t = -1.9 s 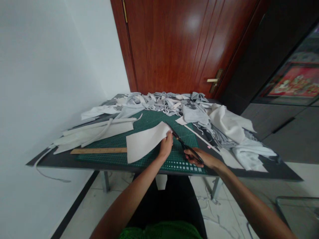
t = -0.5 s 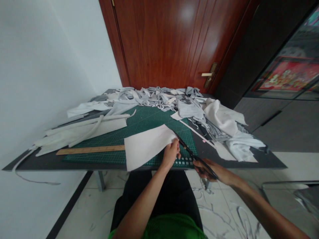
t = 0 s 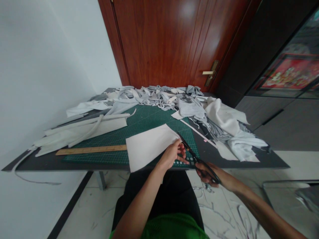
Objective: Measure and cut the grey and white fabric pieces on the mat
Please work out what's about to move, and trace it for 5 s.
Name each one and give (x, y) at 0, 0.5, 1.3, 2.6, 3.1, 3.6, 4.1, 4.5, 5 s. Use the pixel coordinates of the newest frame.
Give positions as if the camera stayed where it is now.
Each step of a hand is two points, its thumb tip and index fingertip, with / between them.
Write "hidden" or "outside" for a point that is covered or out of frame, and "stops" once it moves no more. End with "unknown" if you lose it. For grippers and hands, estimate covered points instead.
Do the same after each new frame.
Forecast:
white rectangular fabric piece: (150, 146) (155, 145) stops
black tailor scissors: (196, 159) (201, 145) stops
left hand: (183, 137)/(184, 149) (182, 147)/(181, 143) (177, 146)/(180, 136) stops
right hand: (195, 163)/(199, 174) (203, 152)/(209, 160) (202, 151)/(210, 160) stops

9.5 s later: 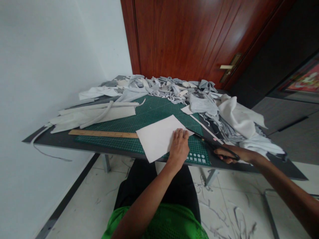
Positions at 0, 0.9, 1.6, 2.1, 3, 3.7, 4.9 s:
black tailor scissors: (211, 144) (211, 144) (211, 144) (211, 144) (212, 144) (212, 145) (204, 140)
right hand: (212, 153)/(221, 159) (211, 151)/(221, 158) (211, 151)/(221, 158) (211, 151)/(222, 159) (213, 149)/(222, 159) (214, 151)/(223, 161) (204, 144)/(213, 155)

